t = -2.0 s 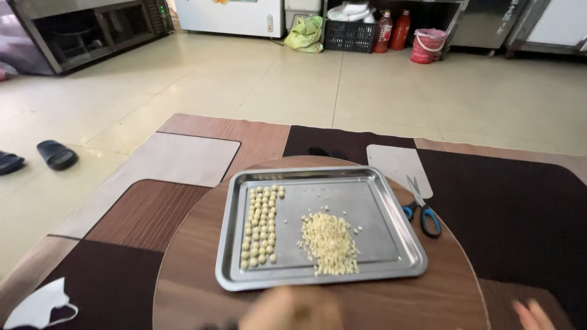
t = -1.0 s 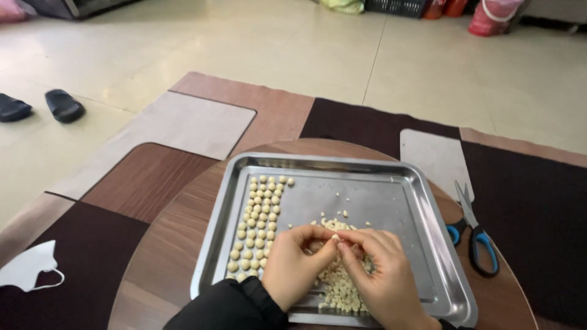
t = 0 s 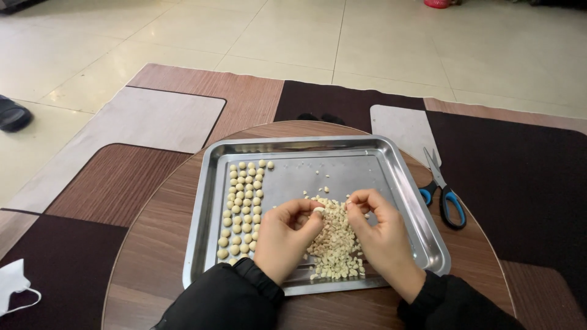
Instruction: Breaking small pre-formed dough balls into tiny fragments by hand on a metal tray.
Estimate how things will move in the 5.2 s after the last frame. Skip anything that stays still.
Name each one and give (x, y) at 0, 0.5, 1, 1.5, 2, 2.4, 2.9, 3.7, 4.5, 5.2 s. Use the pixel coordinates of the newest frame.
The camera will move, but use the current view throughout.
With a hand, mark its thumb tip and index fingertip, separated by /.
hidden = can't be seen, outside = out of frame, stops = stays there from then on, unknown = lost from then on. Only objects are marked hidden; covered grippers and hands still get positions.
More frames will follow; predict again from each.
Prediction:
right hand: (350, 212)/(344, 209) (337, 220)/(334, 210) (335, 225)/(330, 221) (336, 219)/(337, 220) (334, 224)/(328, 220) (342, 216)/(339, 228) (330, 224)/(326, 219) (335, 224)/(331, 226) (330, 225)/(328, 223) (335, 223)/(328, 216)

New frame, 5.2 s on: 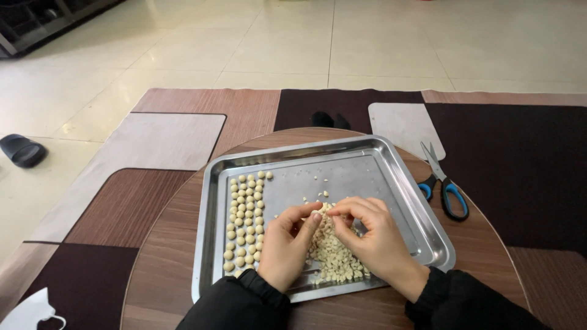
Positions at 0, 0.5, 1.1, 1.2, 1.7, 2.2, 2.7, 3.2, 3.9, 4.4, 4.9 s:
small pale dough ball: (317, 213) (330, 219) (328, 214) (322, 212) (318, 209) (326, 215) (327, 217) (321, 223) (324, 216) stops
left hand: (318, 221)/(322, 208) (331, 226)/(330, 225) (324, 221)/(326, 219) (321, 221)/(323, 217) (317, 216)/(319, 209) (323, 221)/(323, 216) (325, 227)/(328, 224) (324, 229)/(329, 230) (322, 225)/(327, 227) (324, 224)/(324, 224) (326, 228)/(329, 221)

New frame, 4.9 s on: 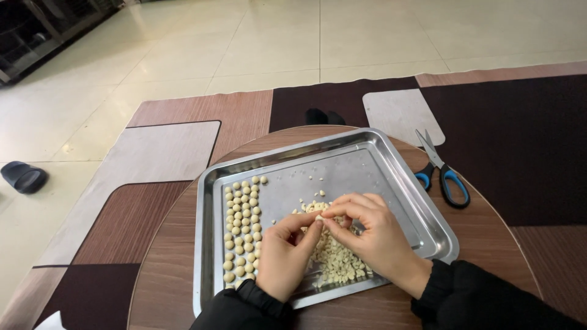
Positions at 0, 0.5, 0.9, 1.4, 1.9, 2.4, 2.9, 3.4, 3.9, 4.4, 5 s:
small pale dough ball: (319, 217) (323, 223) (322, 214) (319, 220) (322, 222) (322, 216) (317, 217) (317, 222) (320, 217) (333, 223) (329, 222)
left hand: (320, 228)/(323, 220) (323, 232)/(323, 230) (319, 225)/(320, 218) (321, 230)/(318, 215) (323, 231)/(321, 225) (317, 227)/(319, 221) (318, 228)/(316, 211) (319, 230)/(321, 228) (316, 227)/(317, 220) (325, 234)/(324, 233) (325, 232)/(323, 230)
right hand: (327, 226)/(323, 221) (328, 229)/(330, 228) (334, 224)/(327, 220) (328, 227)/(323, 224) (328, 228)/(327, 227) (330, 225)/(327, 222) (326, 228)/(322, 221) (332, 226)/(331, 223) (331, 228)/(327, 218) (343, 232)/(342, 227) (344, 234)/(340, 227)

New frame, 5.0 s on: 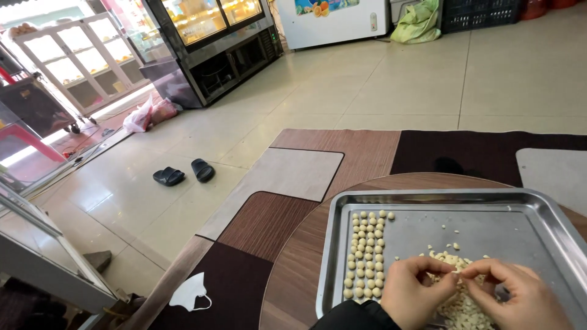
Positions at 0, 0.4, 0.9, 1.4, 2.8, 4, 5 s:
small pale dough ball: (456, 272) (456, 277) (456, 274) (463, 276) (463, 281) (466, 286) (453, 273)
left hand: (453, 280)/(450, 278) (450, 283)/(451, 280) (453, 283)/(450, 281) (456, 279)/(454, 283) (459, 290)/(452, 292) (462, 297)/(453, 296) (450, 279)/(446, 284)

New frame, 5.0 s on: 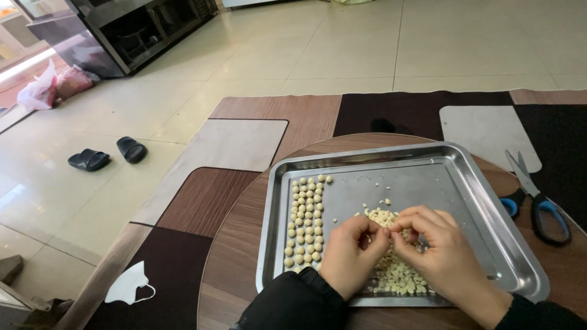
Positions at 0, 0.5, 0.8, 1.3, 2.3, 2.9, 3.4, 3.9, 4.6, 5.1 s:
small pale dough ball: (329, 179) (329, 179) (349, 192) (389, 218) (384, 229) (391, 225) (394, 226) (393, 226) (393, 229) (397, 229)
left hand: (385, 236)/(381, 242) (381, 233)/(369, 233) (335, 190)/(337, 183) (380, 225)/(380, 218) (383, 235)/(387, 233) (387, 231)/(392, 232) (387, 231)/(392, 235) (388, 231)/(391, 233) (386, 233)/(390, 239) (390, 237)/(392, 240)
right hand: (395, 242)/(392, 238) (389, 244)/(394, 243) (390, 235)/(394, 247) (401, 232)/(397, 219) (407, 225)/(399, 223) (398, 234)/(394, 227) (398, 236)/(395, 230) (412, 229)/(405, 235) (399, 241)/(395, 233) (403, 232)/(408, 233)

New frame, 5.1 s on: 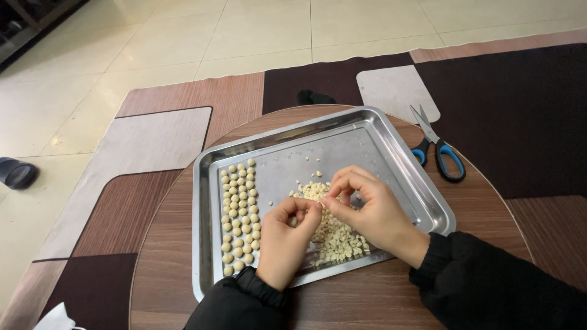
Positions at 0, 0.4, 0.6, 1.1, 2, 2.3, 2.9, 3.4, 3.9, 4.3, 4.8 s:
small pale dough ball: (319, 204) (323, 203) (316, 205) (318, 189) (328, 199) (331, 197) (327, 197) (328, 202) (313, 200) (317, 201) (322, 206)
left hand: (317, 211)/(320, 214) (322, 208)/(315, 223) (315, 211)/(310, 213) (299, 214)/(304, 197) (315, 214)/(305, 196) (319, 209)/(324, 206) (318, 212)/(321, 214) (318, 216)/(321, 221) (311, 208)/(318, 197) (315, 208)/(322, 207) (322, 214)/(327, 216)
right hand: (327, 204)/(331, 204) (331, 195)/(330, 199) (324, 197)/(322, 198) (336, 200)/(332, 184) (338, 211)/(337, 203) (343, 208)/(338, 191) (344, 205)/(338, 194) (348, 205)/(345, 200) (331, 215)/(338, 212) (325, 214)/(323, 206) (329, 214)/(331, 213)

